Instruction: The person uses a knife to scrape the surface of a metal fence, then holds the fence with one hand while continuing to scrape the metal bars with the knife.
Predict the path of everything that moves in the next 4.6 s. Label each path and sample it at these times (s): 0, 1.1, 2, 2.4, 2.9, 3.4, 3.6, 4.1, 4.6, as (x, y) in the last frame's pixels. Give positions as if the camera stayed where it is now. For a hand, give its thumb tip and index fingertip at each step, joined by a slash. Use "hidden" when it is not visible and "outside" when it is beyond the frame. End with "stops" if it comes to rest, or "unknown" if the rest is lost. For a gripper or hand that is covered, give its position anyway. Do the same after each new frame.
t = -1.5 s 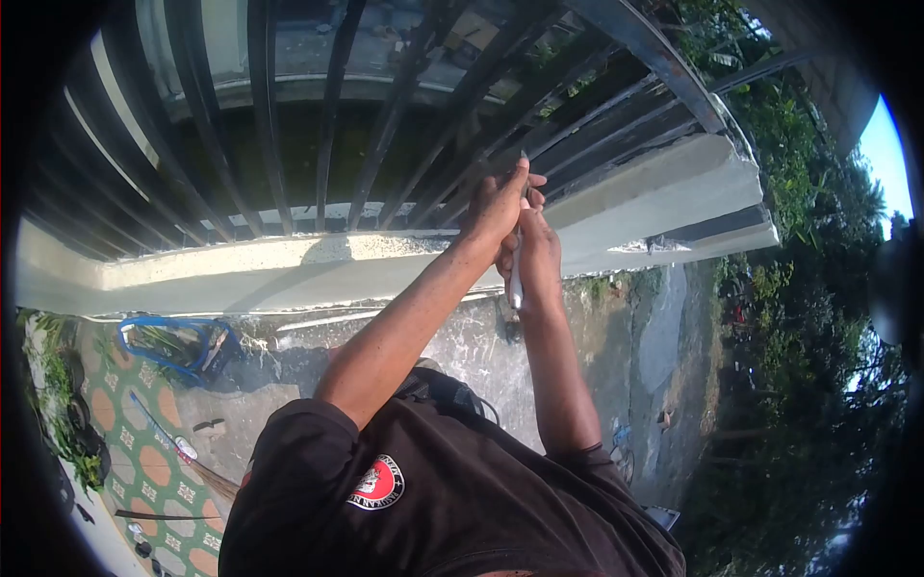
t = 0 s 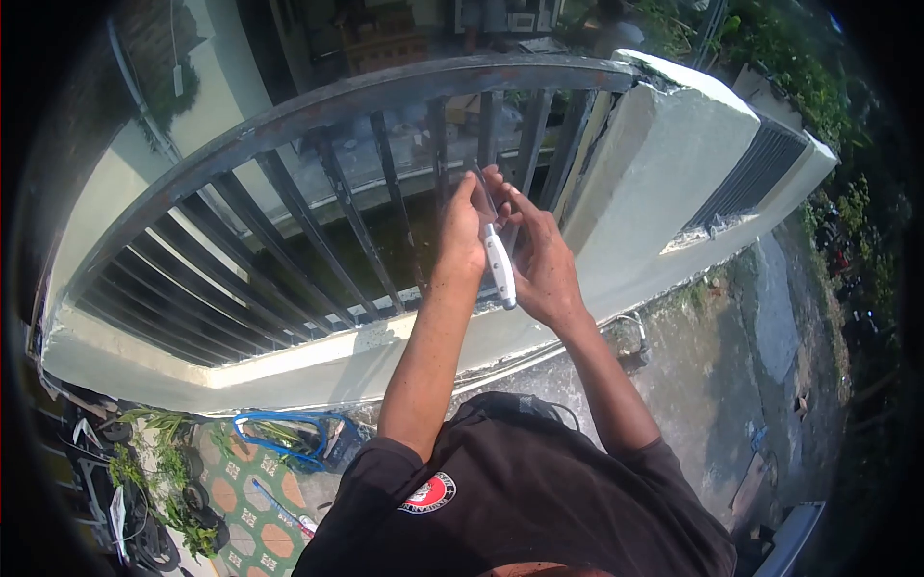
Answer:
white-handled knife: (488, 231) (512, 207) (518, 166) (505, 229) (510, 224) (489, 247) (490, 250) (496, 236) (499, 238)
left hand: (470, 172)/(494, 170) (471, 185)/(498, 178) (471, 129)/(505, 122) (472, 198)/(498, 192) (468, 187)/(496, 184) (470, 211)/(475, 195) (473, 223)/(475, 204) (482, 200)/(481, 178) (482, 206)/(480, 188)
right hand: (508, 254)/(511, 200) (489, 198)/(493, 205) (487, 136)/(492, 146) (482, 226)/(488, 232) (484, 212)/(485, 220) (464, 255)/(473, 261) (470, 259)/(471, 261) (475, 237)/(475, 241) (476, 244)/(481, 250)

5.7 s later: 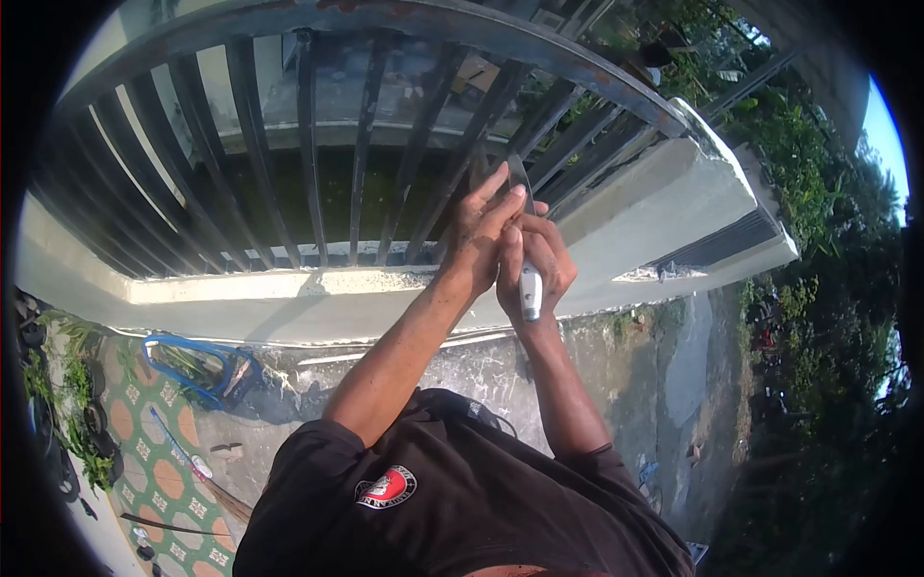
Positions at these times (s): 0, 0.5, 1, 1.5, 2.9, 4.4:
white-handled knife: (527, 228) (534, 224) (537, 217) (532, 219) (562, 215) (591, 200)
left hand: (521, 194)/(509, 176) (529, 182)/(520, 161) (531, 175)/(519, 152) (533, 172)/(517, 151) (562, 144)/(548, 127) (594, 130)/(573, 107)
right hand: (512, 227)/(511, 237) (512, 221)/(513, 228) (521, 213)/(515, 216) (525, 214)/(517, 219) (571, 182)/(566, 188) (606, 163)/(598, 169)

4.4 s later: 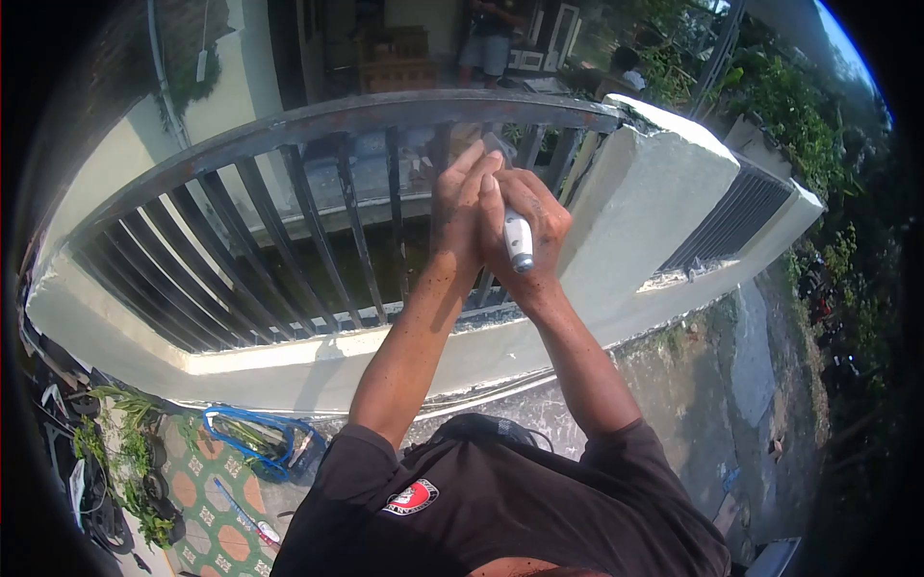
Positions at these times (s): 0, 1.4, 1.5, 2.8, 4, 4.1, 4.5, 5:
white-handled knife: (510, 211) (498, 187) (491, 203) (510, 188) (510, 200) (510, 203) (510, 176) (523, 185)
left hand: (499, 155)/(490, 143) (483, 148)/(491, 144) (470, 143)/(476, 152) (479, 143)/(489, 145) (481, 153)/(487, 163) (478, 154)/(482, 166) (481, 138)/(485, 151) (481, 139)/(487, 151)
right hand: (487, 177)/(490, 184) (462, 159)/(462, 162) (461, 167)/(463, 172) (465, 163)/(467, 170) (473, 170)/(475, 179) (468, 173)/(473, 181) (467, 155)/(469, 162) (482, 154)/(483, 166)

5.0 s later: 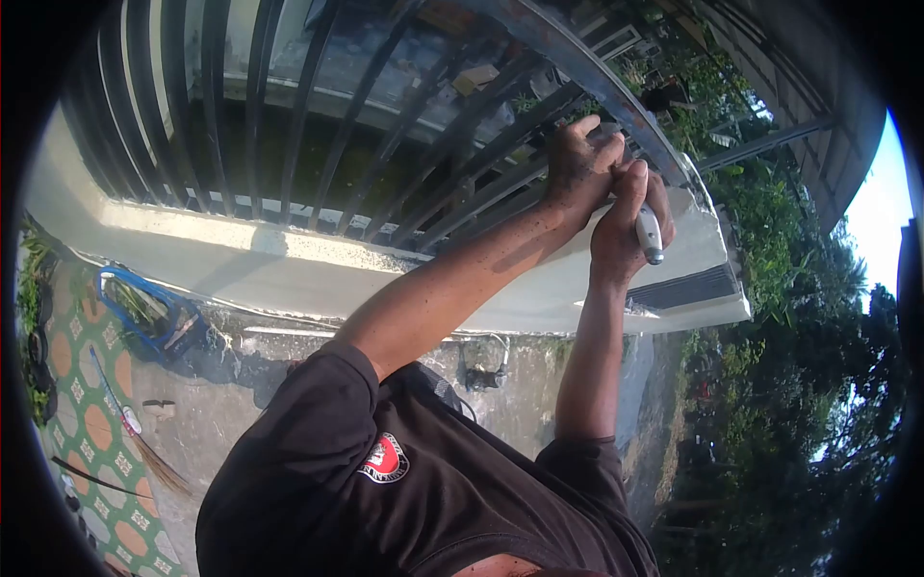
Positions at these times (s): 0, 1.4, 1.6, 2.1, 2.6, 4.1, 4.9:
white-handled knife: (641, 208) (620, 191) (538, 224) (524, 222) (562, 214) (536, 244) (510, 301)
left hand: (621, 139)/(615, 150) (603, 136)/(591, 149) (532, 172)/(522, 188) (520, 181)/(521, 176) (551, 162)/(549, 159) (538, 218)/(506, 180) (609, 145)/(618, 141)
right hand: (640, 165)/(620, 168) (616, 155)/(601, 161) (535, 189)/(526, 190) (519, 192)/(512, 194) (561, 177)/(546, 183) (554, 331)/(552, 266) (512, 316)/(502, 303)

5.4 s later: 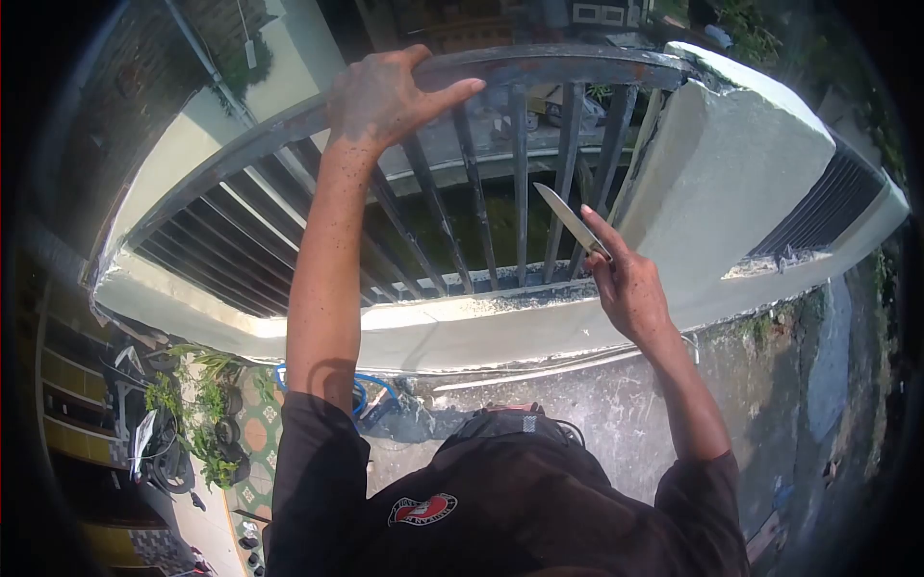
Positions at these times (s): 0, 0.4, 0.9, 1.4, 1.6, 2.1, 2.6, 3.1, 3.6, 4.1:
white-handled knife: (589, 241) (523, 131) (524, 149) (498, 150) (493, 122) (496, 149) (495, 156) (496, 146) (493, 108) hidden
left hand: (479, 99)/(423, 57) (455, 88)/(412, 76) (462, 82)/(439, 56) (443, 85)/(430, 74) (429, 74)/(420, 59) (432, 80)/(425, 64) (438, 68)/(414, 55) (457, 179)/(443, 144) (442, 191)/(413, 160) (445, 191)/(420, 159)
right hand: (599, 259)/(595, 208) (582, 178)/(533, 133) (567, 204)/(527, 144) (523, 212)/(508, 149) (516, 203)/(499, 130) (515, 222)/(500, 155) (519, 226)/(505, 160) (524, 225)/(503, 151) (517, 182)/(500, 111) (520, 218)/(507, 158)

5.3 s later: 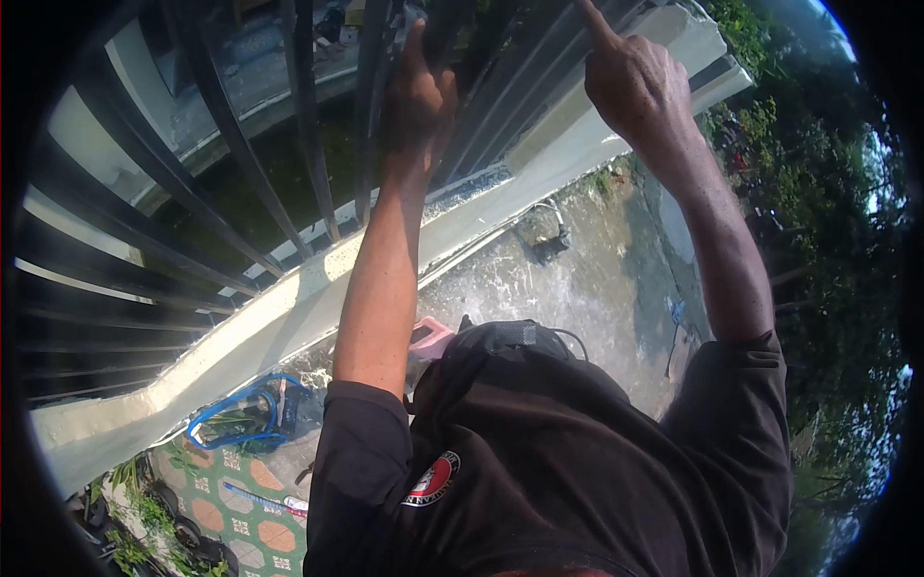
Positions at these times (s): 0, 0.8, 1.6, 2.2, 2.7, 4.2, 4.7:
white-handled knife: hidden hidden hidden (585, 82) (595, 62) (557, 106) (562, 104)

